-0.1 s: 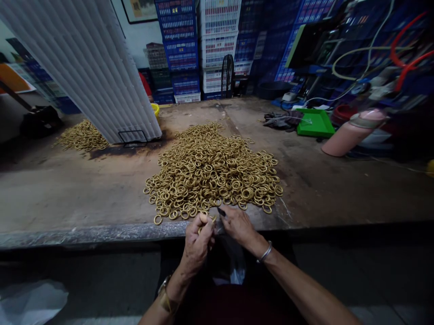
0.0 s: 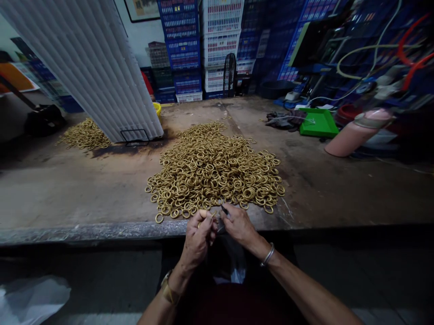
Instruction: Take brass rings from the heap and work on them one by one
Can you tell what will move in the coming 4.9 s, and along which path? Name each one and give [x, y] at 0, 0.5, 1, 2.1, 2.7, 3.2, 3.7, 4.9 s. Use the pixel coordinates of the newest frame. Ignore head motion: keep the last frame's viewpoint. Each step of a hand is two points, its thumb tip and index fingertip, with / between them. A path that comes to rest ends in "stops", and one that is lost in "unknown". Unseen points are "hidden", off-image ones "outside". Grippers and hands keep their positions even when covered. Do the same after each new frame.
small black hand tool: [224, 210] [225, 210] [223, 218] [217, 225] [216, 226] [207, 206] [205, 206] [228, 208]
bunch of brass rings: [202, 232] [206, 234] hidden hidden hidden [209, 258] hidden hidden
left hand: [211, 217]/[210, 223] [208, 214]/[209, 221] [209, 219]/[210, 223] [210, 220]/[211, 225] [210, 226]/[210, 231] [214, 240]/[214, 247] [228, 254]/[228, 251] [214, 218]/[215, 212]
right hand: [221, 213]/[218, 214] [215, 213]/[215, 220] [214, 216]/[212, 219] [221, 229]/[216, 230] [220, 227]/[215, 226] [205, 209]/[207, 205] [210, 210]/[208, 209] [218, 218]/[221, 219]

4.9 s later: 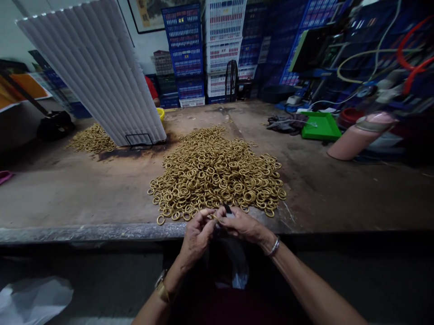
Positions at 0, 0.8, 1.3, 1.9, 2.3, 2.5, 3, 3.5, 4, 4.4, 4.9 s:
small black hand tool: [228, 209] [226, 215] [226, 217] [221, 232] [223, 220] [216, 217] [211, 208] [219, 219] [224, 221] stops
brass ring: [216, 218] [216, 224] [215, 227] [214, 226] [219, 237] [214, 242] [203, 244] hidden hidden hidden hidden
left hand: [214, 219]/[216, 213] [214, 225]/[215, 227] [216, 229]/[218, 236] [215, 229]/[215, 236] [218, 239]/[219, 248] [215, 241]/[217, 248] [202, 227]/[204, 235] [208, 223]/[210, 224] [212, 226]/[213, 231] [211, 227]/[214, 233] [212, 228]/[215, 235]
right hand: [218, 219]/[221, 221] [215, 222]/[219, 227] [215, 222]/[219, 227] [223, 235]/[220, 239] [224, 226]/[219, 225] [215, 219]/[213, 214] [212, 213]/[212, 209] [214, 219]/[214, 220] [213, 220]/[217, 226] stops

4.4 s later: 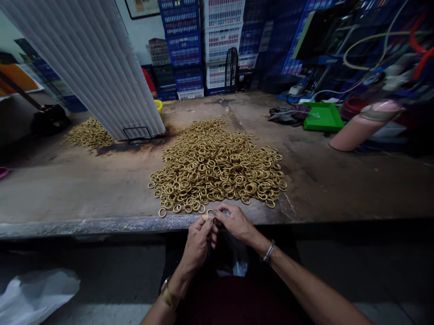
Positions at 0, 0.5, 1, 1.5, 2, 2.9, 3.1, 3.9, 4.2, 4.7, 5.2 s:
small black hand tool: [225, 213] [226, 215] [220, 222] [219, 216] [210, 210] [223, 208] [230, 208] [227, 217] [220, 224] [211, 210] [203, 204]
brass ring: [210, 213] [210, 213] [210, 213] [210, 213] [212, 216] [215, 221] [215, 219] [215, 218] [215, 220] [207, 232] hidden
bunch of brass rings: hidden hidden hidden hidden [199, 244] hidden hidden hidden hidden [203, 252] [195, 243]
left hand: [212, 219]/[215, 225] [213, 220]/[217, 226] [213, 220]/[214, 230] [213, 226]/[214, 235] [200, 224]/[203, 227] [215, 224]/[216, 218] [213, 223]/[215, 219] [213, 217]/[215, 228] [214, 219]/[214, 226] [205, 228]/[209, 237] [196, 224]/[200, 230]
right hand: [215, 211]/[217, 218] [216, 213]/[216, 218] [222, 226]/[217, 227] [223, 220]/[219, 219] [210, 216]/[211, 210] [214, 218]/[217, 220] [218, 213]/[220, 218] [221, 217]/[219, 222] [223, 227]/[217, 227] [210, 213]/[210, 209] [204, 208]/[205, 204]

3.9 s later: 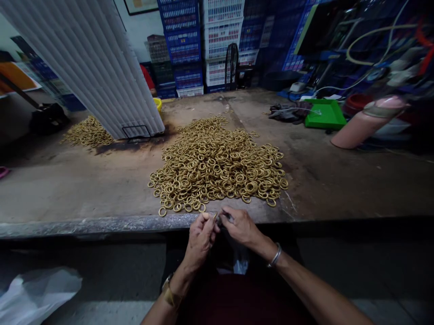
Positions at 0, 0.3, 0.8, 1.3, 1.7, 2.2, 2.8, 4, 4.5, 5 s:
small black hand tool: [227, 216] [221, 223] [211, 209] [204, 203] [202, 201] [203, 199] [224, 209] [218, 221] [216, 215] [197, 204]
brass ring: [216, 218] [215, 219] [208, 231] hidden hidden hidden hidden hidden hidden hidden
bunch of brass rings: hidden hidden [203, 251] [195, 243] [195, 237] [194, 231] hidden hidden hidden [190, 247]
brass ring: hidden hidden hidden hidden hidden [201, 206] [212, 213] [213, 219] [210, 222] hidden
left hand: [213, 216]/[216, 227] [215, 218]/[215, 225] [206, 227]/[210, 236] [197, 223]/[201, 229] [198, 216]/[198, 213] [198, 212]/[197, 208] [210, 212]/[211, 217] [213, 218]/[215, 222] [210, 222]/[211, 229] [191, 225]/[196, 228]
right hand: [221, 216]/[220, 220] [223, 226]/[218, 226] [211, 212]/[210, 208] [205, 207]/[205, 203] [203, 206]/[204, 202] [208, 203]/[206, 200] [216, 209]/[215, 210] [223, 225]/[217, 226] [223, 219]/[217, 215] [199, 208]/[199, 203]

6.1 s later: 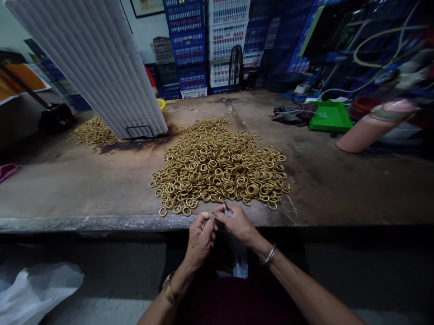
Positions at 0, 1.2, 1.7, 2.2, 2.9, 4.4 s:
small black hand tool: [227, 208] [216, 214] [186, 212] [203, 205] [225, 210] [205, 200]
bunch of brass rings: hidden hidden [179, 248] [183, 240] hidden [198, 240]
brass ring: [214, 218] [208, 225] hidden hidden hidden hidden
brass ring: hidden hidden hidden [200, 212] [213, 215] hidden
left hand: [215, 218]/[216, 223] [208, 224]/[208, 232] [181, 230]/[183, 234] [184, 222]/[186, 226] [210, 218]/[212, 220] [200, 221]/[205, 227]
right hand: [216, 212]/[216, 214] [223, 219]/[217, 216] [188, 216]/[185, 209] [201, 209]/[201, 207] [214, 212]/[214, 213] [207, 204]/[206, 196]

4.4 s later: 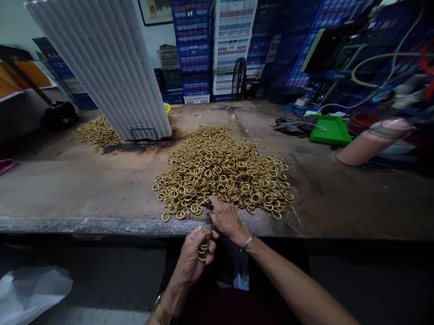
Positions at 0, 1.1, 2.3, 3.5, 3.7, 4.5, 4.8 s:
small black hand tool: [209, 207] hidden [231, 216] [212, 210] [209, 208] [233, 213] [231, 208]
bunch of brass rings: [203, 248] [203, 226] hidden hidden hidden hidden hidden
left hand: [206, 228]/[210, 235] [213, 221]/[214, 212] [220, 225]/[220, 232] unknown

